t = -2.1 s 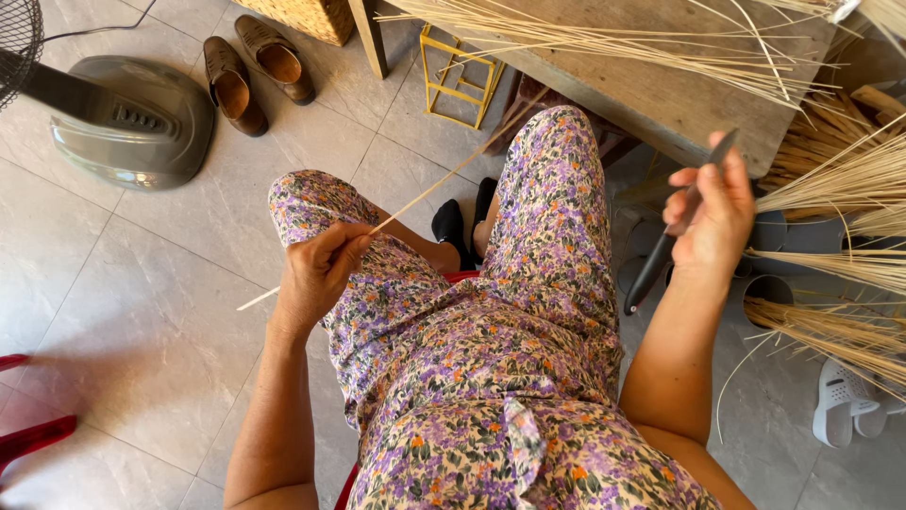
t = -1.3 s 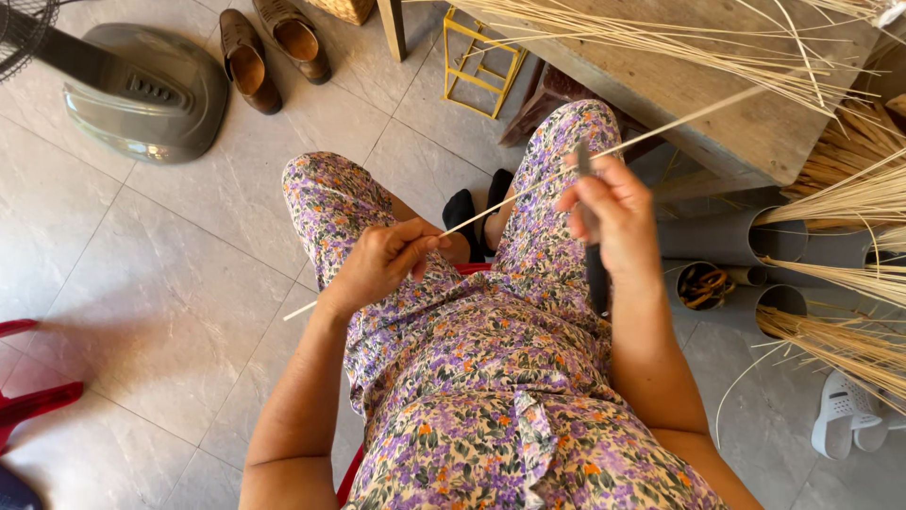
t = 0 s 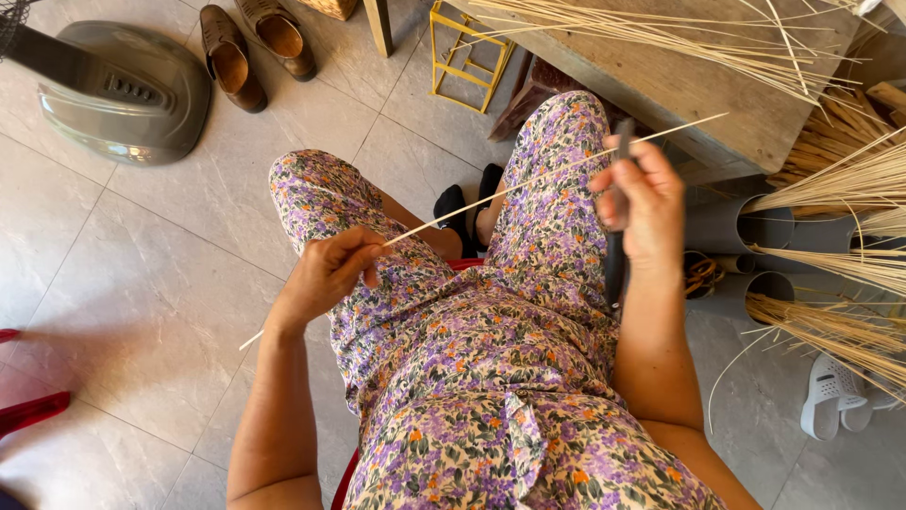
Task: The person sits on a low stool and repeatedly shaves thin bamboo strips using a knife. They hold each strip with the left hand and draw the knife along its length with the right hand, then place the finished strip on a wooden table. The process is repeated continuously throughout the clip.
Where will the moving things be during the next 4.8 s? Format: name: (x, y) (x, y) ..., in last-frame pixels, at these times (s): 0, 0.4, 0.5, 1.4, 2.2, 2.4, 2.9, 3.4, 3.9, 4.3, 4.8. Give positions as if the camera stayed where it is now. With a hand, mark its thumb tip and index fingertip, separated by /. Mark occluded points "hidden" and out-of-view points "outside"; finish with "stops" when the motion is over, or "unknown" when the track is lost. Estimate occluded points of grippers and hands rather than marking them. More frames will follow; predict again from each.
black-handled knife: (619, 215) (619, 233) (577, 246) (543, 251) (558, 257) (527, 257) (516, 265) (644, 230) (519, 260) (542, 256) (621, 231)
thin bamboo strip: (474, 204) (458, 164) (466, 169) (503, 192) (482, 194) (555, 191) (542, 180) (461, 206) (520, 188) (548, 168) (454, 190)
left hand: (377, 246)/(385, 252) (372, 238)/(380, 235) (391, 234)/(398, 231) (425, 241)/(426, 238) (407, 232)/(415, 228) (434, 234)/(436, 229) (447, 232)/(449, 229) (369, 242)/(373, 238) (452, 224)/(456, 219) (442, 233)/(444, 230) (408, 224)/(414, 223)
right hand: (622, 162)/(613, 146) (620, 178)/(610, 154) (564, 200)/(550, 174) (519, 201)/(506, 183) (538, 215)/(531, 178) (503, 216)/(492, 186) (488, 228)/(471, 204) (669, 160)/(670, 141) (491, 225)/(476, 196) (520, 207)/(507, 188) (623, 169)/(624, 134)

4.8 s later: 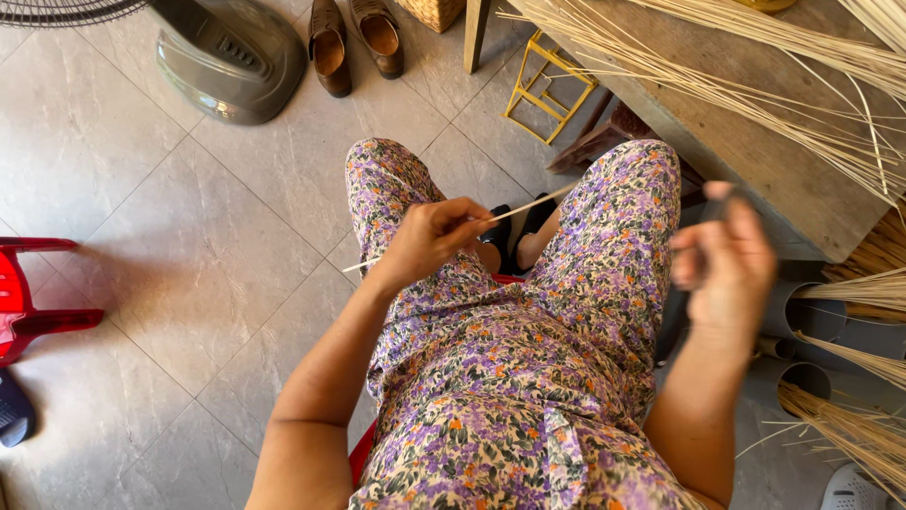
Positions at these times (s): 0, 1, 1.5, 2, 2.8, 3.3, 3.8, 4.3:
black-handled knife: (689, 280) (671, 276) (605, 292) (612, 291) (594, 289) (659, 289) (618, 285) (567, 274)
thin bamboo strip: (538, 201) (607, 222) (673, 209) (654, 208) (661, 199) (606, 214) (660, 203) (681, 172)
left hand: (486, 222)/(490, 223) (490, 239)/(491, 233) (541, 240)/(549, 230) (520, 243)/(519, 239) (523, 242)/(525, 241) (503, 245)/(504, 244) (500, 251)/(499, 248) (512, 235)/(516, 229)
right hand: (707, 222)/(716, 189) (686, 221)/(687, 198) (594, 244)/(585, 219) (612, 233)/(601, 217) (585, 241)/(572, 219) (658, 238)/(662, 199) (615, 235)/(604, 213) (556, 250)/(550, 215)

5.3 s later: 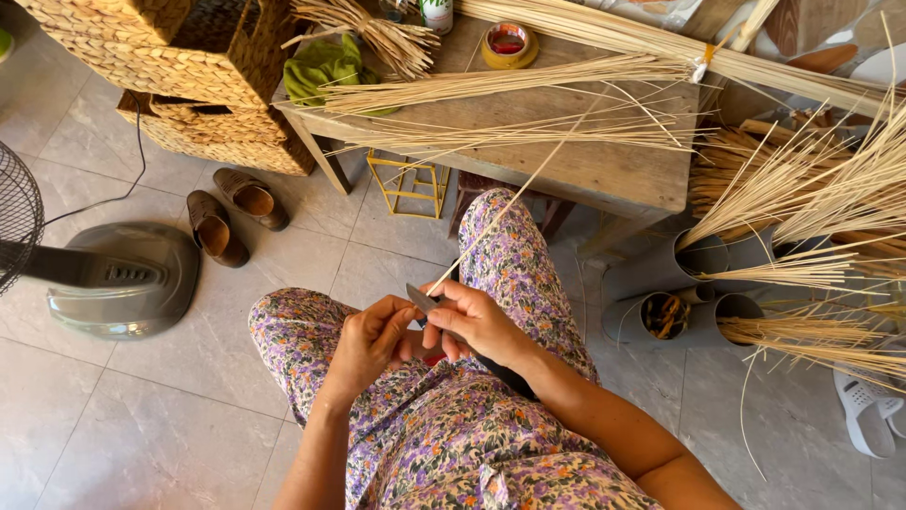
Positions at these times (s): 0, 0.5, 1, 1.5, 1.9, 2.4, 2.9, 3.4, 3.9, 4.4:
black-handled knife: (470, 340) (474, 341) (502, 305) (526, 301) (532, 299) (530, 282) (554, 264) (512, 293) (505, 290) (574, 253)
thin bamboo strip: (503, 213) (486, 218) (489, 226) (484, 252) (512, 235) (503, 233) (492, 240) (467, 269) (467, 266) (471, 242)
left hand: (409, 313)/(418, 318) (406, 325)/(409, 321) (395, 331)/(396, 338) (383, 338)/(388, 337) (373, 336)/(377, 337) (364, 337)/(372, 336) (333, 344)/(341, 343) (414, 334)/(416, 300) (431, 313)/(438, 288) (339, 318)/(355, 315)
right hand: (433, 312)/(416, 299) (438, 313)/(423, 303) (472, 265)/(455, 257) (502, 253)/(489, 243) (509, 252)/(497, 245) (511, 239)/(502, 232) (541, 221)/(531, 211) (491, 254)/(483, 248) (487, 255)/(474, 245) (570, 204)/(563, 196)

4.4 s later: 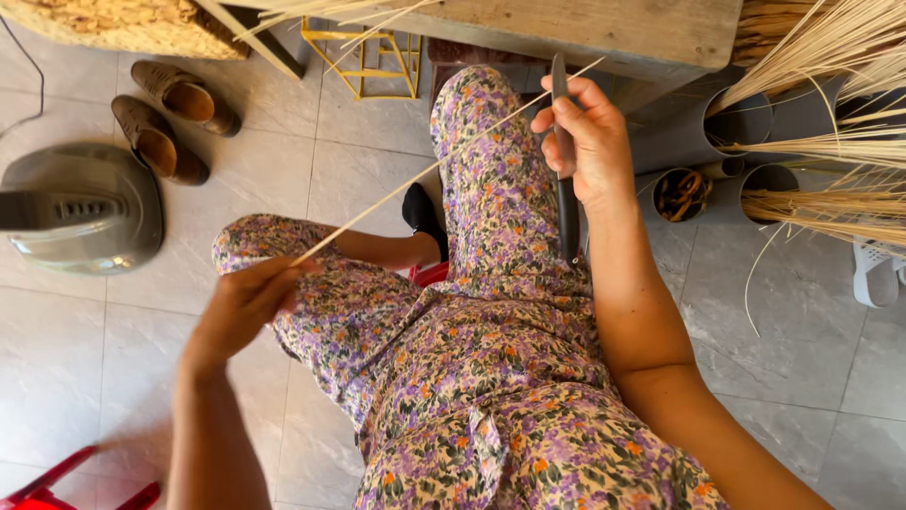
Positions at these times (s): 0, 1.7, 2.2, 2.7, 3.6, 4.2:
black-handled knife: (565, 163) (443, 198) (445, 200) (446, 206) (448, 232) (528, 183)
thin bamboo strip: hidden hidden hidden hidden (386, 192) (370, 242)
left hand: (295, 274)/(314, 266) outside outside outside (370, 216)/(369, 213) (338, 269)/(341, 265)
right hand: (559, 97)/(549, 86) (409, 159)/(394, 157) (410, 157)/(395, 154) (412, 165)/(395, 164) (412, 194)/(395, 171) (514, 118)/(499, 105)

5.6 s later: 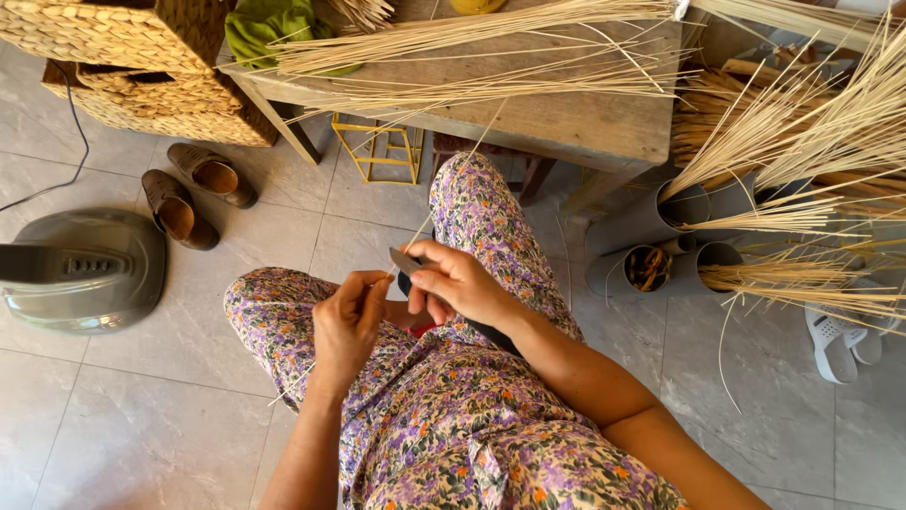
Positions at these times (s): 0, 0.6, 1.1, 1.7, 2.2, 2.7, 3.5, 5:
black-handled knife: (453, 305) (534, 238) (456, 297) (539, 240) (457, 302) (546, 232) (452, 301) (511, 250)
thin bamboo strip: (396, 265) (366, 301) (404, 272) (356, 314) (416, 258) (362, 294) (390, 294) (397, 278)
left hand: (382, 282)/(385, 280) (349, 316)/(352, 314) (389, 290)/(394, 286) (350, 319)/(358, 316) (391, 295)/(398, 296) (337, 324)/(347, 324) (381, 287)/(389, 285) (359, 314)/(367, 314)
right hand: (418, 273)/(400, 254) (523, 179)/(511, 165) (417, 271)/(402, 261) (525, 184)/(513, 169) (418, 274)/(405, 265) (541, 171)/(530, 161) (419, 275)/(402, 256) (495, 203)/(479, 195)

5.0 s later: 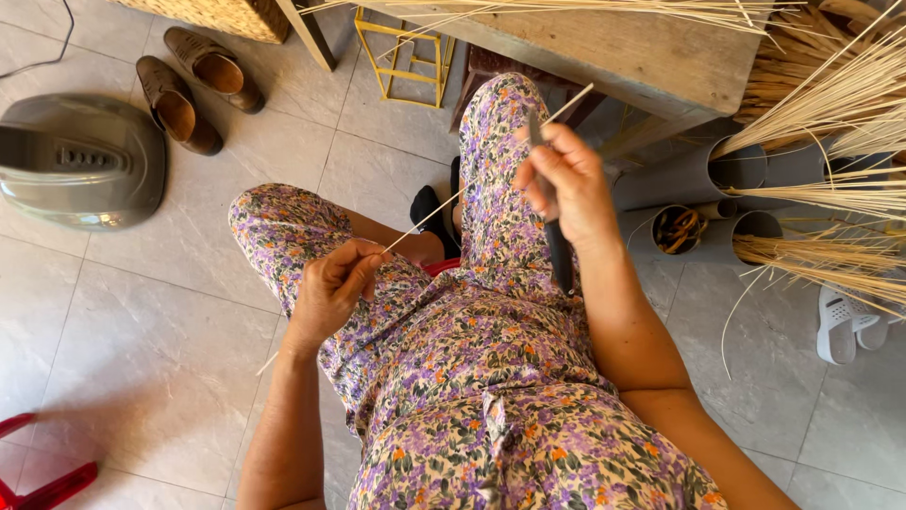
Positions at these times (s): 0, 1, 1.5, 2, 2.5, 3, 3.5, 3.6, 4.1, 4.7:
black-handled knife: (549, 205) (507, 238) (588, 194) (519, 235) (510, 235) (559, 205) (479, 255) (502, 243) (528, 230) (476, 260)
thin bamboo strip: (422, 222) (486, 164) (534, 154) (499, 154) (513, 142) (533, 152) (517, 121) (519, 124) (501, 128) (507, 123)
left hand: (378, 257)/(386, 258) (397, 240)/(404, 240) (382, 261)/(394, 261) (407, 239)/(418, 236) (414, 239)/(422, 238) (391, 257)/(399, 261) (418, 235)/(426, 241) (414, 241)/(423, 243) (389, 246)/(399, 245) (412, 230)/(419, 233)
right hand: (539, 149)/(522, 139) (476, 196)/(462, 177) (582, 131)/(569, 116) (485, 187)/(467, 169) (478, 193)/(460, 179) (546, 151)/(532, 142) (447, 224)/(429, 212) (467, 202)/(451, 199) (498, 184)/(485, 152) (440, 234)/(419, 211)

